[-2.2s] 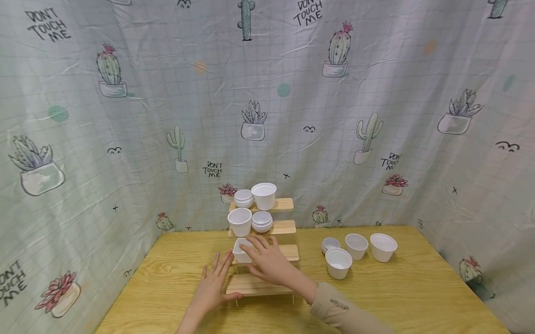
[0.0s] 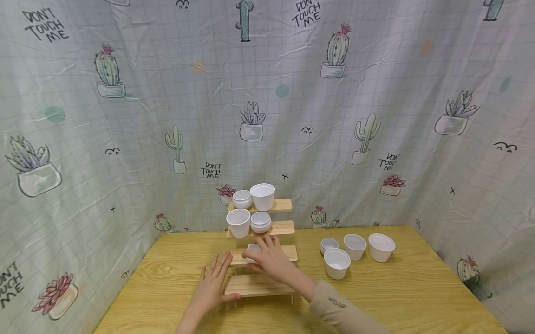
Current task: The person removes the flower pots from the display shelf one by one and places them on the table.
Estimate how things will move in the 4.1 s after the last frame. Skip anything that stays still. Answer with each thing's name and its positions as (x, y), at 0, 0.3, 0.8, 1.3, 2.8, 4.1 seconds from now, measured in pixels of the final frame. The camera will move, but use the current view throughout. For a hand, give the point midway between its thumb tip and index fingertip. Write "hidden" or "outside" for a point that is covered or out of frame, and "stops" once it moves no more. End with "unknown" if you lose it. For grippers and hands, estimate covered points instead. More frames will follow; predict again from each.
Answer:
small square white pot: (254, 252) (259, 254) (268, 258) (277, 263) (320, 271) (350, 274)
right hand: (243, 262) (247, 262) (255, 264) (266, 266) (308, 272) (339, 274)

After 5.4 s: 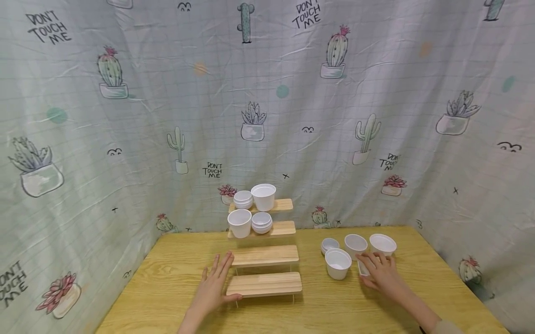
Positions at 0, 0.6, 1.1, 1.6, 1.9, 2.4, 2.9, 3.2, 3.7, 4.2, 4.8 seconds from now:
right hand: (356, 266) (355, 269) (355, 269) (353, 267) (353, 267) (354, 265) (342, 261) (329, 255) (302, 247) (283, 241) (267, 233)

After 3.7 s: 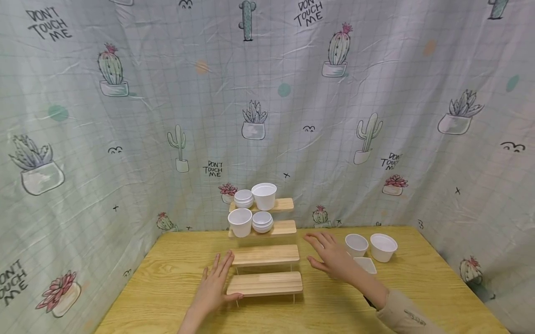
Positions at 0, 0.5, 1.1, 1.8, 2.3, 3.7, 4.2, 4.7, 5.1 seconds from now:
round ribbed white pot: (262, 222) (262, 222) (262, 222) (262, 222) (262, 222) (267, 225) (273, 228) (280, 235) (291, 241)
right hand: (303, 247) (283, 241) (267, 232) (255, 226) (252, 225) (256, 227) (261, 230) (269, 237) (280, 243)

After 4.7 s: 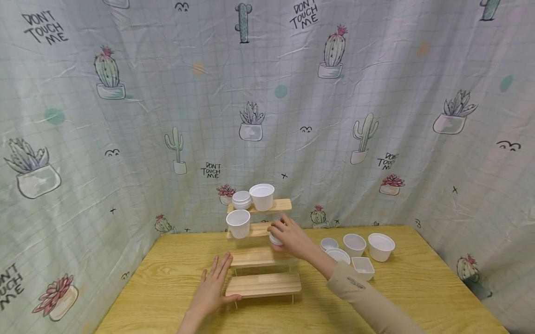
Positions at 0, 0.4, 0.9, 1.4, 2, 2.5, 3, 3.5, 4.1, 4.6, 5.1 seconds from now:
round ribbed white pot: (278, 236) (289, 241) (304, 248) (316, 255) (330, 261) (344, 265) (359, 269) (376, 271) (388, 271) stops
right hand: (267, 238) (278, 244) (292, 249) (301, 256) (316, 261) (330, 265) (345, 268) (361, 270) (375, 269) stops

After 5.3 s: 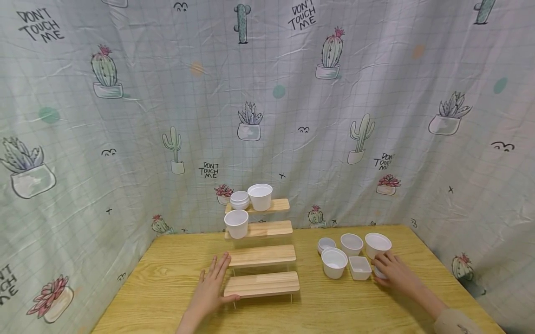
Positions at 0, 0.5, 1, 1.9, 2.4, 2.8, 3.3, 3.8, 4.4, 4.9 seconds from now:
right hand: (372, 271) (370, 271) (372, 271) (368, 264) (349, 262) (333, 263) (314, 260) (291, 258) (263, 246) (246, 233)

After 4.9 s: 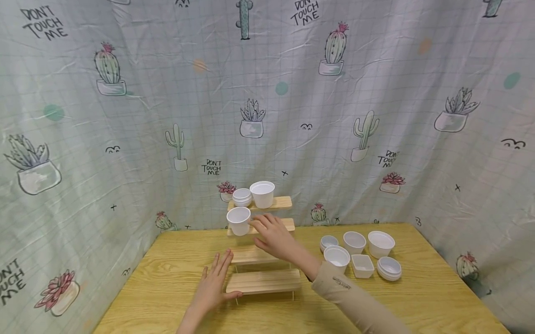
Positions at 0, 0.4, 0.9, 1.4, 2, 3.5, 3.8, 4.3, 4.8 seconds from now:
tapered round white pot: (239, 221) (239, 221) (239, 221) (239, 220) (238, 220) (246, 220) (248, 222) (252, 227) (260, 235)
right hand: (248, 230) (240, 227) (231, 222) (227, 221) (227, 222) (233, 223) (234, 226) (238, 231) (246, 239)

